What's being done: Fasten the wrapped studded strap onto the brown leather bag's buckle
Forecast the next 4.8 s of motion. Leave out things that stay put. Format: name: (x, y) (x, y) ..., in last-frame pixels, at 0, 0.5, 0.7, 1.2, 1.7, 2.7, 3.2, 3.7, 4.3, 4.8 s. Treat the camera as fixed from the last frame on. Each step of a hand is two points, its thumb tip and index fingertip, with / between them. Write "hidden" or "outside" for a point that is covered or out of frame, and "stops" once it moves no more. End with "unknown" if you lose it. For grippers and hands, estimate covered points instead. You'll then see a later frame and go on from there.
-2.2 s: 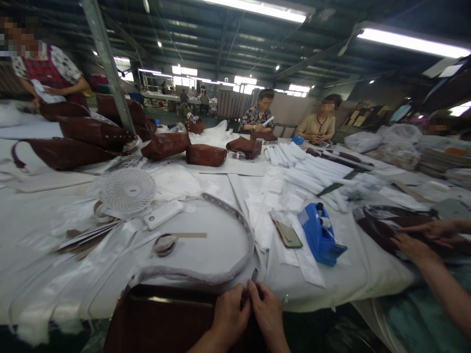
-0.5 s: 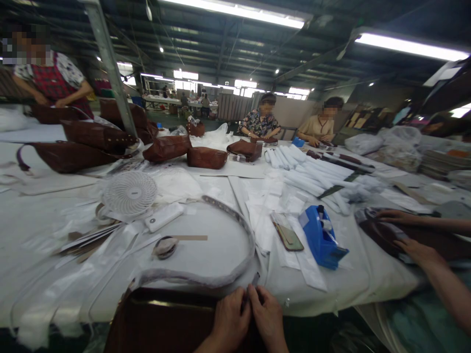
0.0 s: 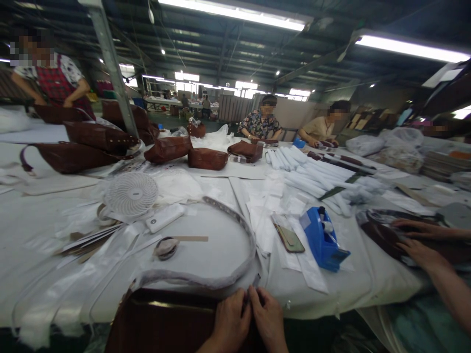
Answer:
brown leather bag with buckle: (185, 325) (186, 324) (186, 324) (186, 323) (187, 324) (189, 334) (185, 320) (181, 308) (194, 317) (194, 317)
plastic-wrapped studded strap: (244, 266) (244, 266) (244, 266) (244, 266) (244, 266) (244, 266) (244, 266) (243, 245) (203, 165) (170, 180)
left hand: (246, 300)/(249, 303) (246, 301)/(248, 303) (246, 301)/(249, 303) (245, 301)/(248, 302) (246, 302)/(249, 303) outside/(178, 333) unknown
right hand: (251, 284)/(250, 298) (251, 284)/(248, 296) (251, 285)/(248, 296) (250, 284)/(249, 296) (251, 285)/(250, 299) (268, 280)/(263, 287) (282, 261)/(282, 265) (213, 194)/(217, 192) (215, 94)/(221, 111) (241, 154)/(241, 127)

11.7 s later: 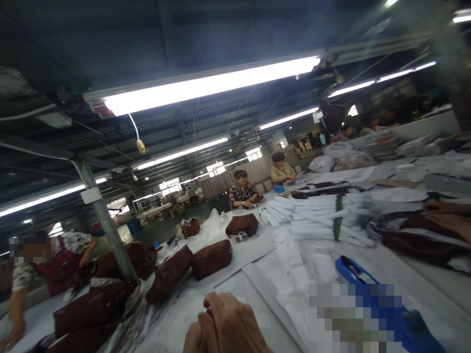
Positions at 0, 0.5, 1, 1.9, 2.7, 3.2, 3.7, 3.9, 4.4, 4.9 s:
plastic-wrapped studded strap: hidden (235, 326) hidden hidden (203, 305) (204, 335) (198, 341) outside outside outside
right hand: (207, 312)/(206, 310) (243, 273)/(232, 290) (221, 300)/(216, 308) (222, 268)/(221, 282) (196, 262)/(196, 278) (207, 277)/(211, 296) (200, 290)/(200, 307) (186, 301)/(187, 316) (186, 305)/(194, 333) unknown

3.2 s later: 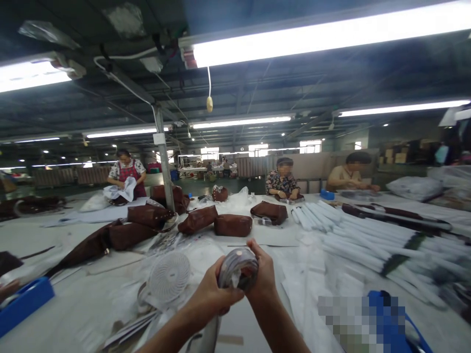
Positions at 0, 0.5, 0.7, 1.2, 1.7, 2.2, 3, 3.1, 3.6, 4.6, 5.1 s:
plastic-wrapped studded strap: (238, 270) (230, 271) (226, 278) (213, 289) (209, 309) (208, 325) (220, 352) outside (242, 338) outside outside
left hand: (244, 291)/(243, 263) (237, 282)/(233, 268) (236, 288)/(232, 281) (212, 306)/(218, 297) (209, 308)/(212, 325) (215, 304)/(217, 333) (257, 329)/outside (259, 327)/outside (246, 329)/(244, 348) outside outside
right hand: (249, 234)/(248, 249) (238, 241)/(235, 252) (228, 242)/(224, 252) (224, 245)/(225, 265) unknown

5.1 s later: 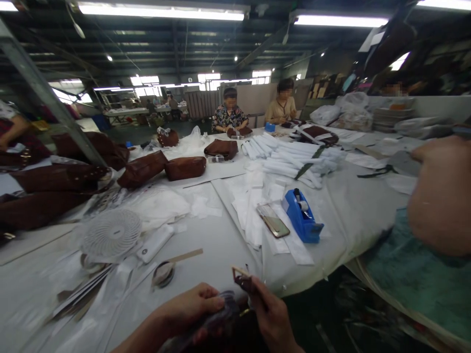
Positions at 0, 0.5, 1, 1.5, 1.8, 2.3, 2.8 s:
brown leather bag with buckle: (235, 338) (212, 345) (205, 335) (223, 332) (237, 335) (241, 331) (233, 331)
plastic-wrapped studded strap: (222, 309) (202, 317) (214, 297) (221, 301) (218, 311) (220, 316) (211, 315)
left hand: (228, 299)/(227, 316) (216, 275)/(227, 302) (226, 269)/(223, 294) (231, 280)/(233, 298) (231, 304)/(233, 306) (245, 301)/(248, 302) (232, 307)/(238, 305)
right hand: (251, 292)/(247, 276) (244, 305)/(225, 292) (245, 294)/(237, 271) (231, 319)/(229, 271) (238, 327)/(229, 283) (240, 328)/(231, 289) (245, 329)/(232, 294)

